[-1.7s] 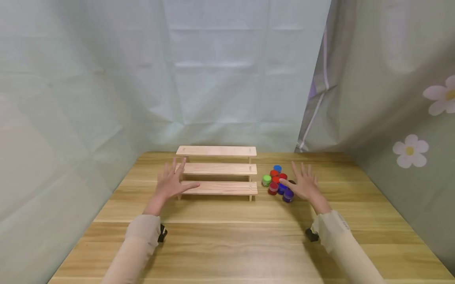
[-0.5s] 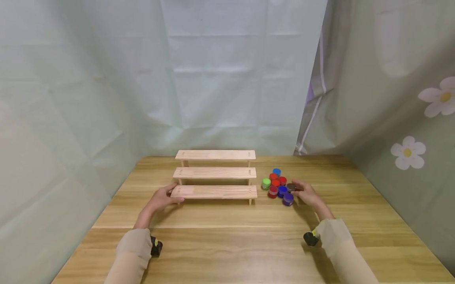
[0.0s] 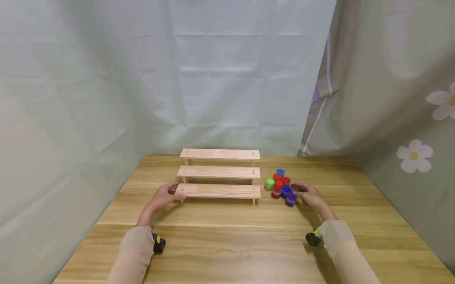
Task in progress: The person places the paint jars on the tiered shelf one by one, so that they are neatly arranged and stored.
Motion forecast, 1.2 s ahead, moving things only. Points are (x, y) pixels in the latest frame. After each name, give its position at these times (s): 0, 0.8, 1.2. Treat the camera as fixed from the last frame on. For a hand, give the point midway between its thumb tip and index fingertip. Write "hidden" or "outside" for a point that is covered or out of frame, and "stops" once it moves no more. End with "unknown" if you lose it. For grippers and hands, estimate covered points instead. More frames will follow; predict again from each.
dark brown paint jar: (295, 189) (298, 186) (290, 164)
right hand: (288, 188) (292, 184) (283, 162)

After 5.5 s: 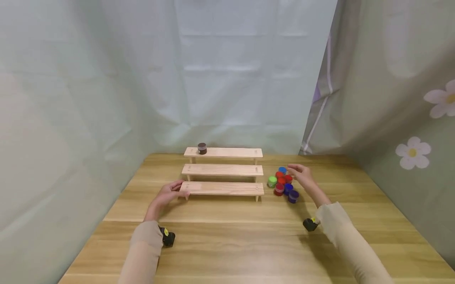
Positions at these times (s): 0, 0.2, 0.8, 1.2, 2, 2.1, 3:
purple paint jar: (293, 196) (293, 196) (293, 196) (293, 197) (293, 197) (293, 196) (268, 163)
right hand: (281, 167) (287, 173) (290, 186) (288, 192) (286, 196) (286, 196) (261, 162)

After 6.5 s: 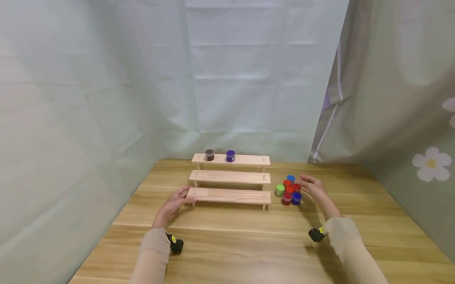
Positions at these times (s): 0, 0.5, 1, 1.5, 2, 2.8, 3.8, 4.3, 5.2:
dark blue paint jar: (296, 199) (296, 199) (296, 199) (297, 199) (298, 198) (287, 173) (257, 157) (254, 158) (253, 158)
right hand: (293, 179) (292, 192) (289, 194) (288, 197) (289, 197) (278, 171) (248, 154) (246, 154) (258, 153)

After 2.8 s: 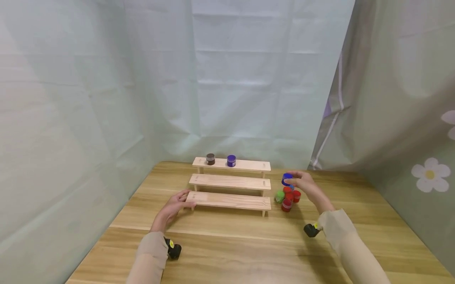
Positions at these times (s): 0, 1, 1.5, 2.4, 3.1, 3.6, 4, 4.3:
dark blue paint jar: (287, 179) (258, 162) (255, 162) stops
right hand: (279, 176) (249, 159) (247, 159) (259, 158) (294, 172) (294, 185) (288, 190) (288, 192)

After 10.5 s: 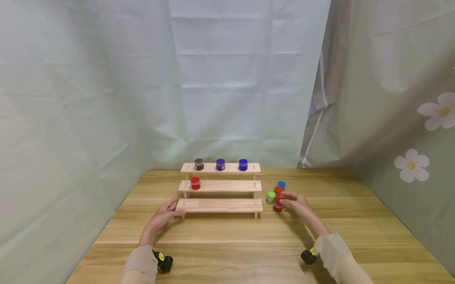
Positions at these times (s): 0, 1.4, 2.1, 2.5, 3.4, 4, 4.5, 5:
crimson paint jar: (278, 206) (277, 205) (277, 204) (278, 199) (255, 183) (230, 181) (224, 182) (221, 184)
right hand: (273, 198) (269, 203) (269, 201) (269, 195) (247, 179) (221, 178) (215, 179) (212, 180)

